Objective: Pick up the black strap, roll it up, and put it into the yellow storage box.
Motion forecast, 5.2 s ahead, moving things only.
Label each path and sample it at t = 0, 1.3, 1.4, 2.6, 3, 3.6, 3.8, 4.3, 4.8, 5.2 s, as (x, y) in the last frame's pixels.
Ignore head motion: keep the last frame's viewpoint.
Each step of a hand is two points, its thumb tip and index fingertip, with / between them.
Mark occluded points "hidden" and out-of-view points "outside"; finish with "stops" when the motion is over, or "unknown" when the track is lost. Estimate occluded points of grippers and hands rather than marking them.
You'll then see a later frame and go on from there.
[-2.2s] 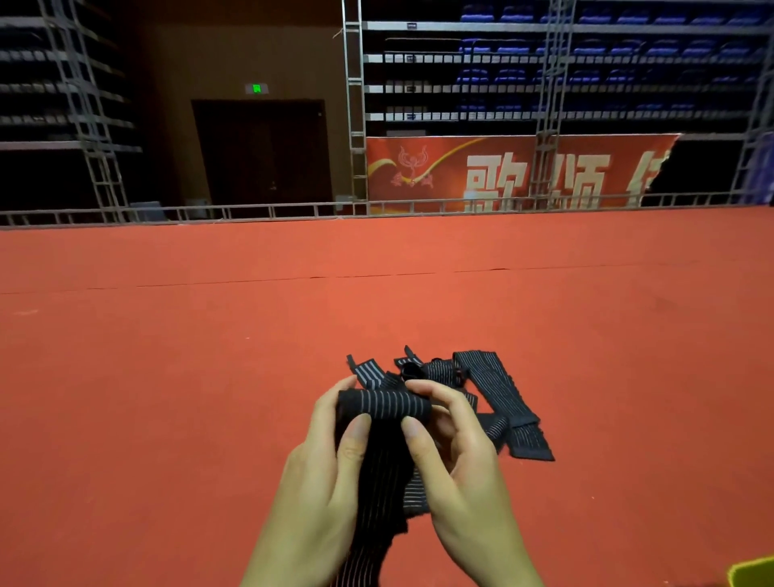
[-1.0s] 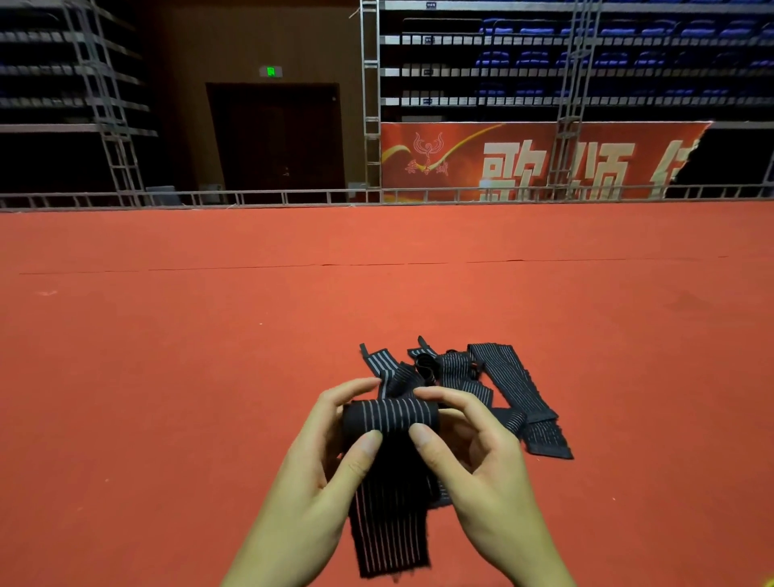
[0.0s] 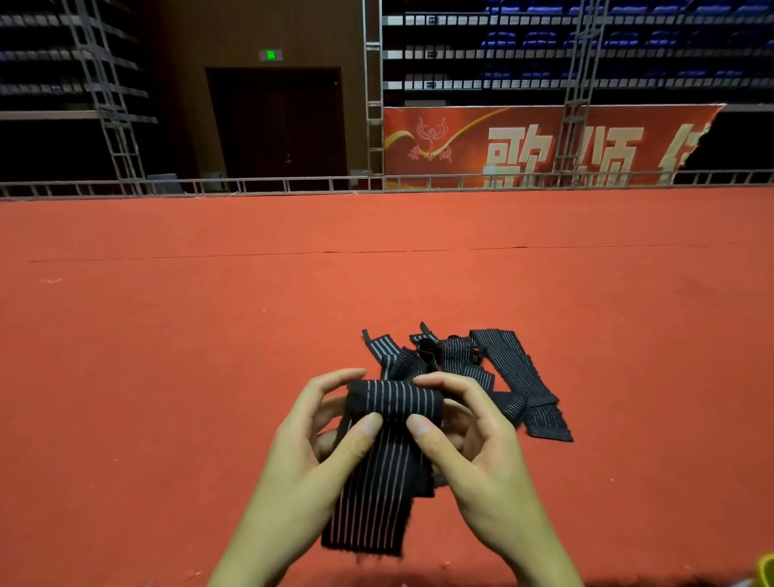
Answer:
black strap with thin white stripes: (392, 414) (386, 408) (384, 410) (391, 423) (388, 423) (443, 432) (512, 437) outside outside outside
left hand: (377, 422)/(369, 381) (391, 434)/(370, 363) (394, 437)/(368, 361) (381, 418)/(382, 393) (390, 439)/(374, 377) (434, 450)/(425, 407) (502, 443)/(493, 410) outside/(756, 455) outside outside
right hand: (416, 419)/(420, 380) (414, 429)/(422, 380) (411, 439)/(419, 388) (427, 457)/(428, 432) (419, 437)/(437, 398) (464, 468)/(476, 413) (529, 473)/(548, 403) outside outside outside

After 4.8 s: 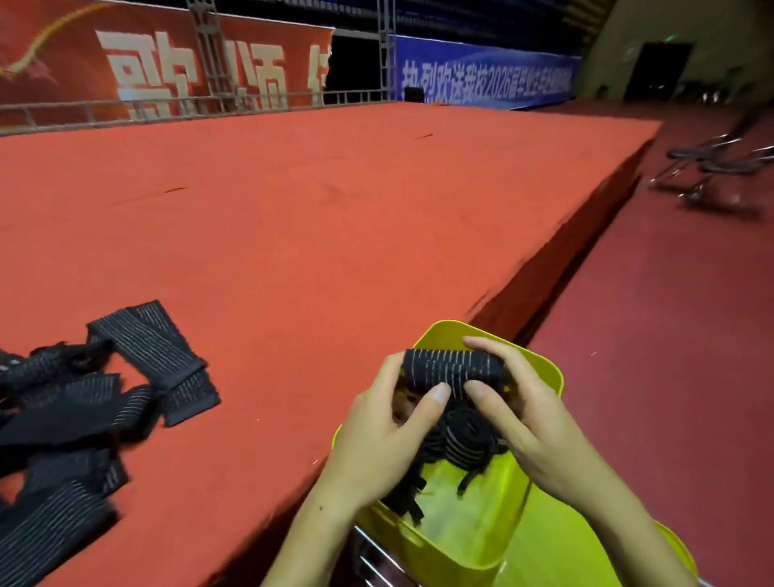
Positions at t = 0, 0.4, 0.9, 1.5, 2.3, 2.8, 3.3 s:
black strap with thin white stripes: (453, 372) (469, 435) (461, 455) (462, 463) (453, 461) hidden hidden
left hand: (442, 387)/(434, 365) (428, 439)/(406, 383) (423, 450)/(409, 404) (419, 452)/(409, 407) (418, 457)/(410, 410) (315, 456)/(300, 387) outside
right hand: (471, 386)/(464, 344) (473, 455)/(465, 416) (452, 466)/(459, 429) (433, 464)/(462, 415) (447, 475)/(460, 423) (356, 466)/(363, 407) outside

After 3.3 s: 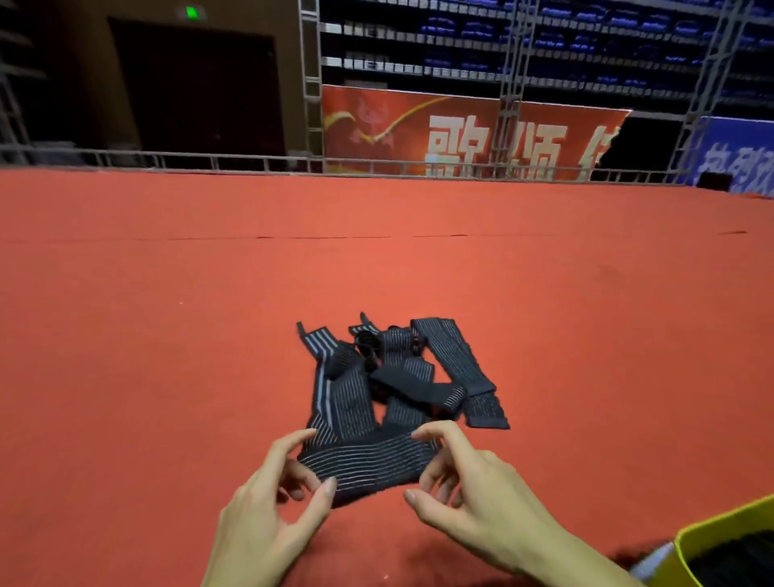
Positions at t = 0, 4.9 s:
black strap with thin white stripes: (363, 458) (225, 403)
left hand: (333, 496)/(319, 436) (219, 383)/(189, 325)
right hand: (407, 502)/(413, 443) (346, 399)/(357, 366)

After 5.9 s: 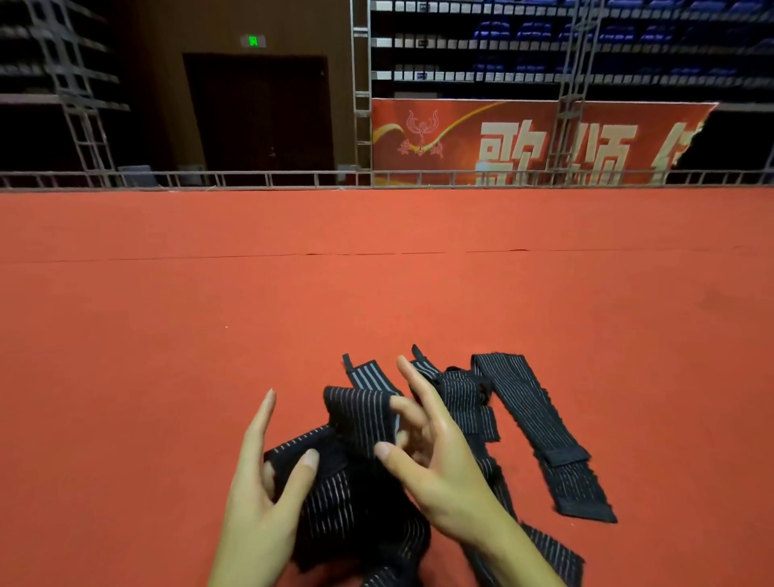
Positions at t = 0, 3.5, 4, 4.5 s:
black strap with thin white stripes: (345, 478) outside outside outside
left hand: (313, 444)/(277, 384) (282, 551)/(224, 417) outside/(202, 490) outside/(171, 475)
right hand: (382, 443)/(403, 360) (277, 456)/(333, 378) (327, 547)/(385, 410) outside/(403, 455)

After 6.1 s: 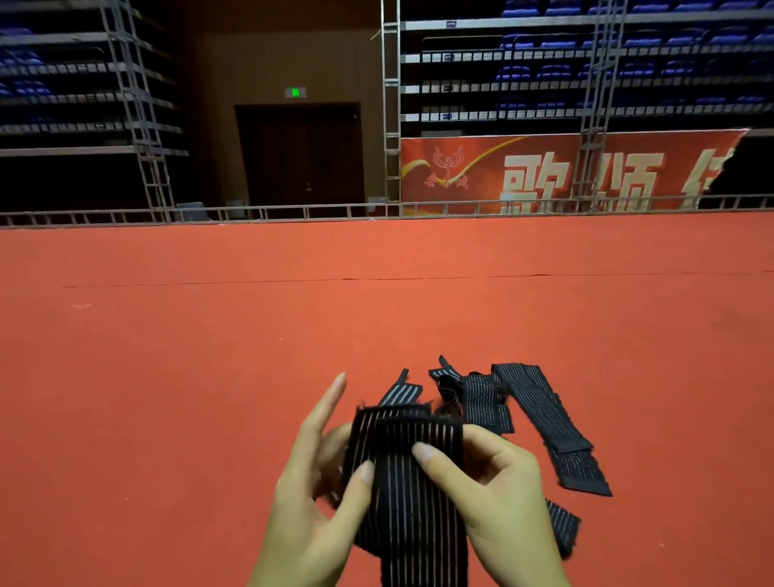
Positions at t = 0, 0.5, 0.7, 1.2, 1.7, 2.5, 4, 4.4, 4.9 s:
black strap with thin white stripes: (411, 490) (408, 483) (406, 473) (416, 465) (443, 446) (389, 435) (389, 513) outside outside
left hand: (375, 456)/(344, 376) (363, 420)/(367, 397) unknown

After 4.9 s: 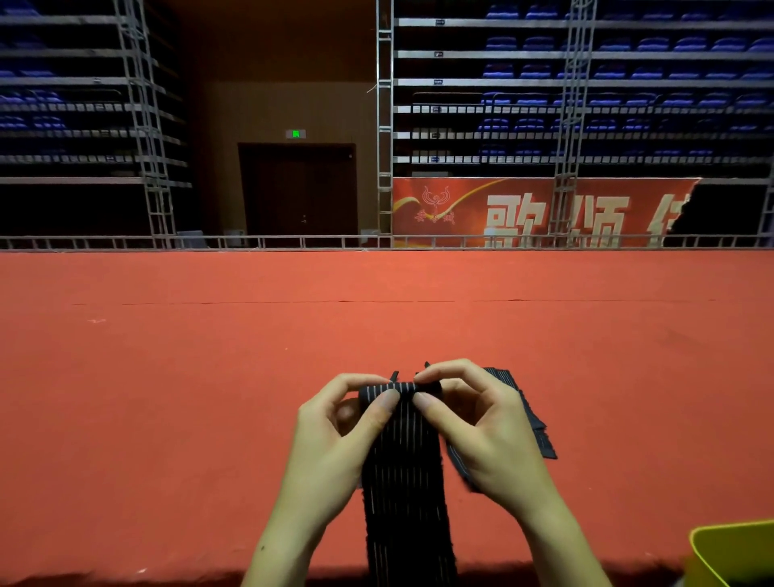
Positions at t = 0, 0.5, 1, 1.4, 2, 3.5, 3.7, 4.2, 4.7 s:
black strap with thin white stripes: (403, 460) (399, 514) (400, 548) outside outside outside outside (436, 584) (440, 583)
left hand: (392, 394)/(393, 387) (392, 443)/(395, 428) (392, 466)/(395, 450) (386, 512)/(381, 480) (376, 525)/(383, 504) (400, 565)/(396, 502) (413, 571)/(394, 483) (407, 581)/(408, 542) (412, 585)/(410, 534)
right hand: (420, 397)/(421, 387) (433, 434)/(431, 420) (441, 483)/(445, 465) (457, 519)/(457, 494) (458, 536)/(456, 483) (458, 570)/(446, 515) (464, 551)/(465, 518) (484, 557)/(486, 511) (481, 565)/(489, 524)

